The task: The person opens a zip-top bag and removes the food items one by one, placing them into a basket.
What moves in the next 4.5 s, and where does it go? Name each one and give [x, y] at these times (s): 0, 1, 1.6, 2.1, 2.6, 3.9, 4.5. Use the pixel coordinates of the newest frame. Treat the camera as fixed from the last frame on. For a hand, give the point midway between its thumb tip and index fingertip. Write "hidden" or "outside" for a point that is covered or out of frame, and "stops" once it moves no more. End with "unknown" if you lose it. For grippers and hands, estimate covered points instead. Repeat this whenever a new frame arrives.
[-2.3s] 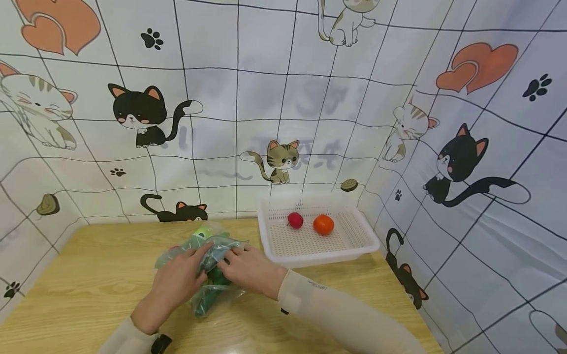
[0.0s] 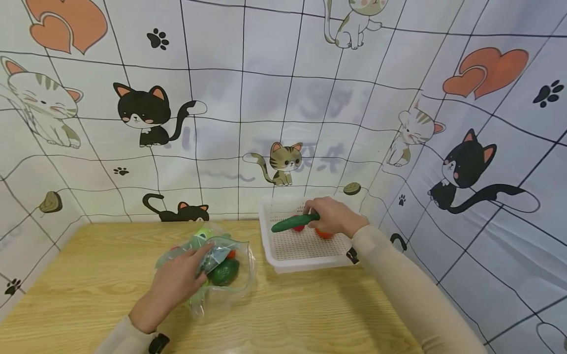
dark green cucumber: [295, 221] [321, 249] [326, 248] stops
right hand: [310, 222] [336, 248] [334, 246] [313, 239] [291, 241] [232, 277] [228, 277]

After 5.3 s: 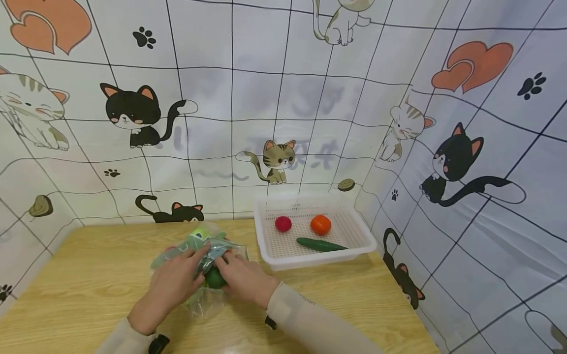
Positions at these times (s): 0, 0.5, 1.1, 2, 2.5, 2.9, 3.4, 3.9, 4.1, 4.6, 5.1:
dark green avocado: [215, 277] [215, 280] [216, 280] [220, 277] [220, 270] [223, 263] [235, 247] [255, 227] [265, 220] [284, 209] [295, 205]
right hand: [222, 276] [221, 281] [221, 281] [223, 276] [223, 272] [225, 264] [238, 250] [256, 228] [266, 221] [286, 210] [300, 209]

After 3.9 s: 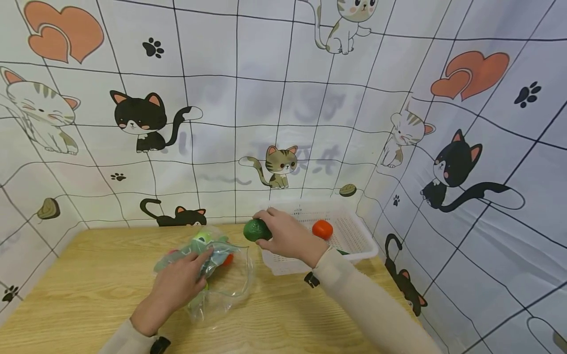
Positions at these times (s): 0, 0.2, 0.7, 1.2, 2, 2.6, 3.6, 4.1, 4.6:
dark green avocado: [257, 230] [267, 224] [286, 212] [297, 209] [298, 222] [299, 228] stops
right hand: [259, 231] [268, 225] [288, 214] [302, 213] [303, 225] [304, 227] [286, 224] [269, 234] [242, 257]

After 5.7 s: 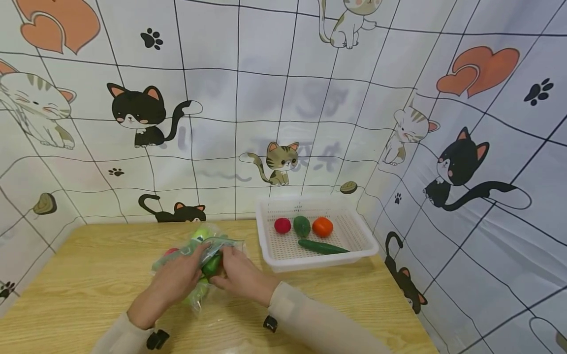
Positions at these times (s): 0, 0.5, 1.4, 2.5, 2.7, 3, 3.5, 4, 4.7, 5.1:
long green pepper: [212, 265] [214, 265] [221, 267] [221, 261] [219, 260] [218, 269] [226, 272] [233, 268] [255, 242] [272, 236]
right hand: [218, 266] [215, 263] [223, 266] [226, 258] [228, 260] [231, 267] [241, 269] [246, 265] [270, 241] [286, 236]

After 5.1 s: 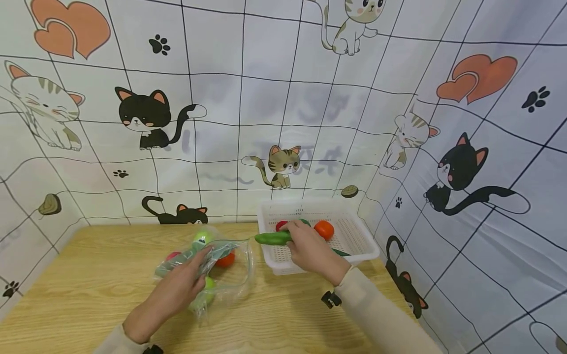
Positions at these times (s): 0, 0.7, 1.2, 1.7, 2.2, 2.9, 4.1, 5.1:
long green pepper: [274, 238] [289, 242] [290, 252] [292, 255] [299, 254] stops
right hand: [288, 239] [301, 243] [301, 251] [301, 254] [304, 256] [283, 244] [227, 276] [212, 289]

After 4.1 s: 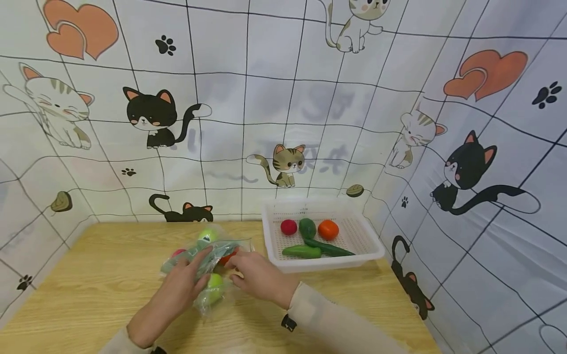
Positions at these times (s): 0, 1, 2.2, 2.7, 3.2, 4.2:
light green pear: [213, 288] [216, 283] [218, 285] [224, 280] [227, 278] [239, 273]
right hand: [231, 274] [216, 286] [214, 289] [216, 283] [220, 281] [231, 275]

